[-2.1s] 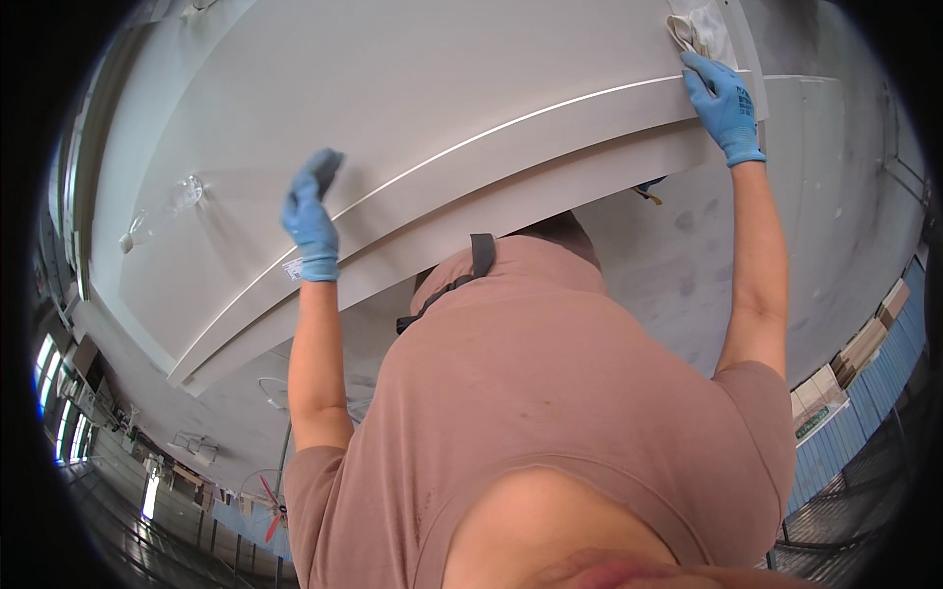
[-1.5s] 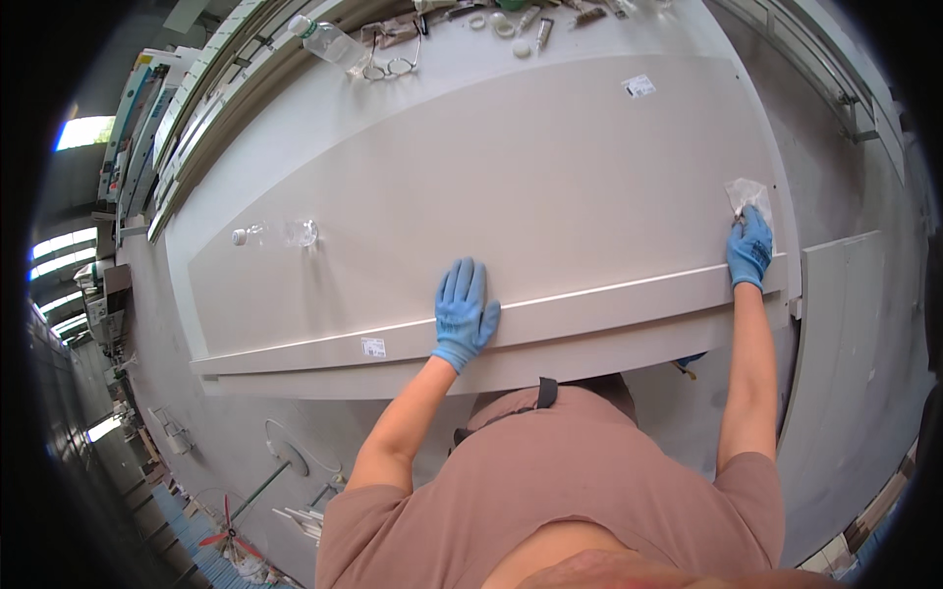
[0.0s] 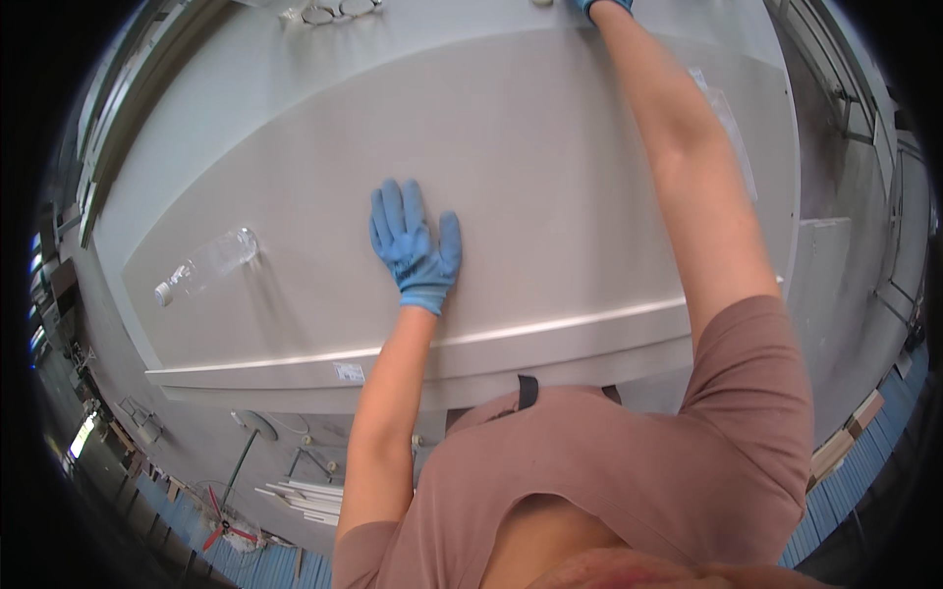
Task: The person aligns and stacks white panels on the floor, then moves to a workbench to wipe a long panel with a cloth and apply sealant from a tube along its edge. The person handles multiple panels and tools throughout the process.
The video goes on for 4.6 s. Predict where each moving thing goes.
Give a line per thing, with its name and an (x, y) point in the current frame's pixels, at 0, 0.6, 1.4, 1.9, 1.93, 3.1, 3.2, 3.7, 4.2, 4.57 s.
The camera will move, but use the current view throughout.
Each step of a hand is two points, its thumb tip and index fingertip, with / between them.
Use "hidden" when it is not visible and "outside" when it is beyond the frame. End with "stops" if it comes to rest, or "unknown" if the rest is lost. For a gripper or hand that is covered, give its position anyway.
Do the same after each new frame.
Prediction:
white sealant tube: hidden (583, 263) (587, 402) (625, 368) (626, 367) (632, 359) (660, 365) (636, 326) (635, 323) (663, 363)
left hand: (447, 214)/(411, 182) (451, 222)/(428, 192) (546, 382)/(558, 372) (586, 367)/(595, 360) (587, 366)/(596, 359) (579, 353)/(587, 355) (578, 356)/(586, 360) (575, 360)/(585, 362) (577, 362)/(587, 363) (553, 337)/(568, 330)
right hand: outside (571, 260)/(567, 246) (563, 397)/(580, 388) (610, 364)/(614, 345) (611, 364)/(614, 345) (630, 352)/(616, 352) (662, 352)/(649, 350) (618, 323)/(616, 321) (616, 319)/(616, 314) (658, 355)/(645, 353)

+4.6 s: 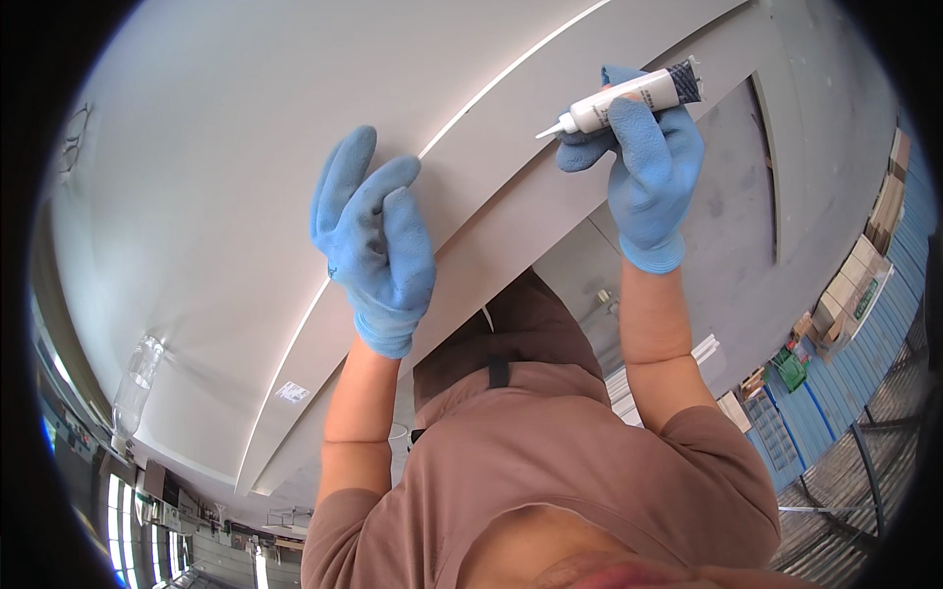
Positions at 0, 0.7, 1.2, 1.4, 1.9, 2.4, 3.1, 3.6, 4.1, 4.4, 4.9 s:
long narrow white panel: (449, 184) (449, 184) (449, 184) (449, 184) (449, 184) (449, 184) (449, 184) (332, 319) (326, 386) (353, 427) (361, 537)
white sealant tube: (626, 100) (647, 132) (529, 329) (481, 401) (452, 384) (375, 309) (324, 136) (310, 133) stops
left hand: (404, 195)/(411, 165) (364, 230)/(371, 208) (373, 357)/(383, 342) (374, 373)/(373, 353) (361, 367)/(356, 352) (334, 342)/(328, 324) (311, 256)/(285, 230) (289, 402)/(283, 405) (292, 444)/(294, 406) (293, 467)/(279, 435) (274, 579)/(248, 559)
right hand: (607, 92)/(581, 108) (642, 120)/(604, 132) (466, 369)/(451, 308) (429, 429)/(407, 375) (411, 418)/(383, 339) (342, 344)/(335, 323) (306, 150)/(322, 174) (384, 220)/(375, 160) (460, 295)/(384, 300) (519, 374)/(468, 358) (509, 450)/(504, 469)

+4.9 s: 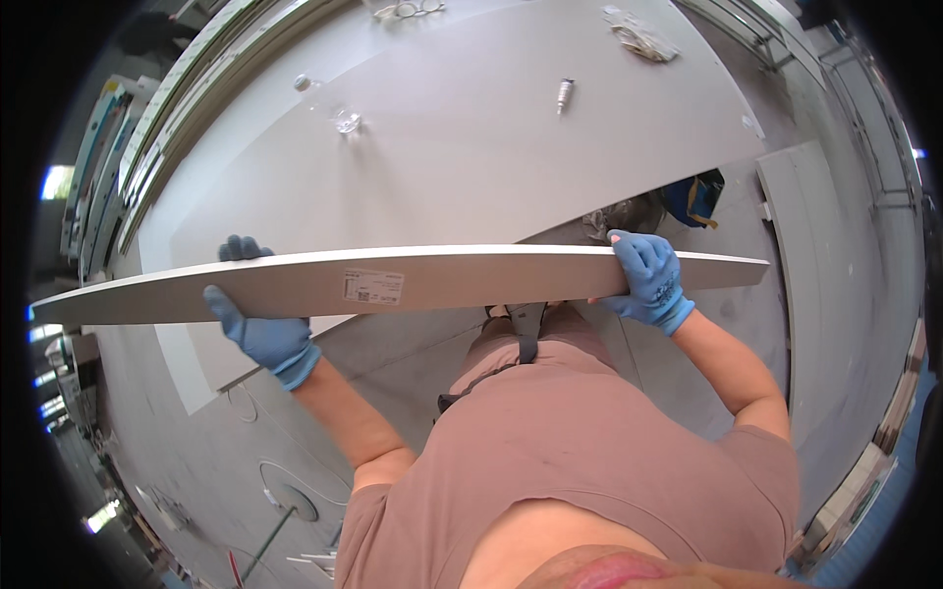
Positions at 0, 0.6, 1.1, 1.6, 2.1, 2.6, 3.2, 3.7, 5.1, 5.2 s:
long narrow white panel: (420, 278) (416, 295) (513, 297) (463, 290) (531, 194) (545, 213) (325, 300) stops
white sealant tube: (564, 94) (564, 94) (564, 94) (564, 94) (564, 94) (564, 94) (568, 98) (474, 144) (262, 409) (263, 420)
left hand: (207, 298)/(225, 249) (149, 337)/(195, 150) (796, 424)/(752, 300) (538, 308)/(515, 269) (523, 208)/(509, 193) (538, 199)/(520, 177) (458, 161)/(465, 153) (408, 269)/(414, 256) (291, 403)/(290, 399) (291, 414)/(289, 407)
right hand: (592, 298)/(612, 236) (584, 361)/(595, 301) (882, 252)/(842, 137) (700, 200)/(678, 183) (624, 156)/(611, 153) (615, 157)/(603, 166) (560, 103)/(580, 116) (476, 144)/(482, 146) (275, 397)/(275, 391) (278, 408)/(277, 401)

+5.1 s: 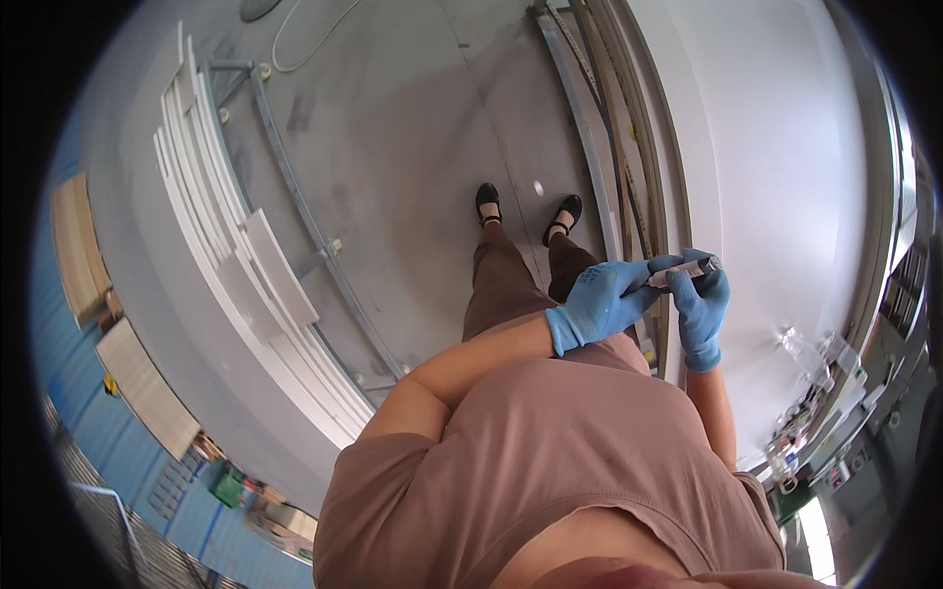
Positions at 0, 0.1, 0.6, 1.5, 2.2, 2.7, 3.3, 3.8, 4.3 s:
white sealant tube: (682, 271) (668, 270) (737, 277) (795, 282) (633, 393) (539, 416) (529, 389) (533, 273) (536, 269)
left hand: (653, 287)/(654, 279) (638, 285)/(644, 273) (678, 268)/(694, 256) (772, 177)/(754, 218) (768, 213)/(753, 242) (705, 290)/(693, 313) (621, 247)/(613, 244) (572, 117)/(566, 109) (589, 96)/(585, 93)
right hand: (673, 268)/(674, 258) (657, 268)/(661, 258) (715, 267)/(712, 255) (766, 301)/(762, 271) (607, 391)/(618, 368) (527, 408)/(536, 397) (516, 383)/(519, 371) (520, 278)/(525, 266) (527, 279)/(535, 272)

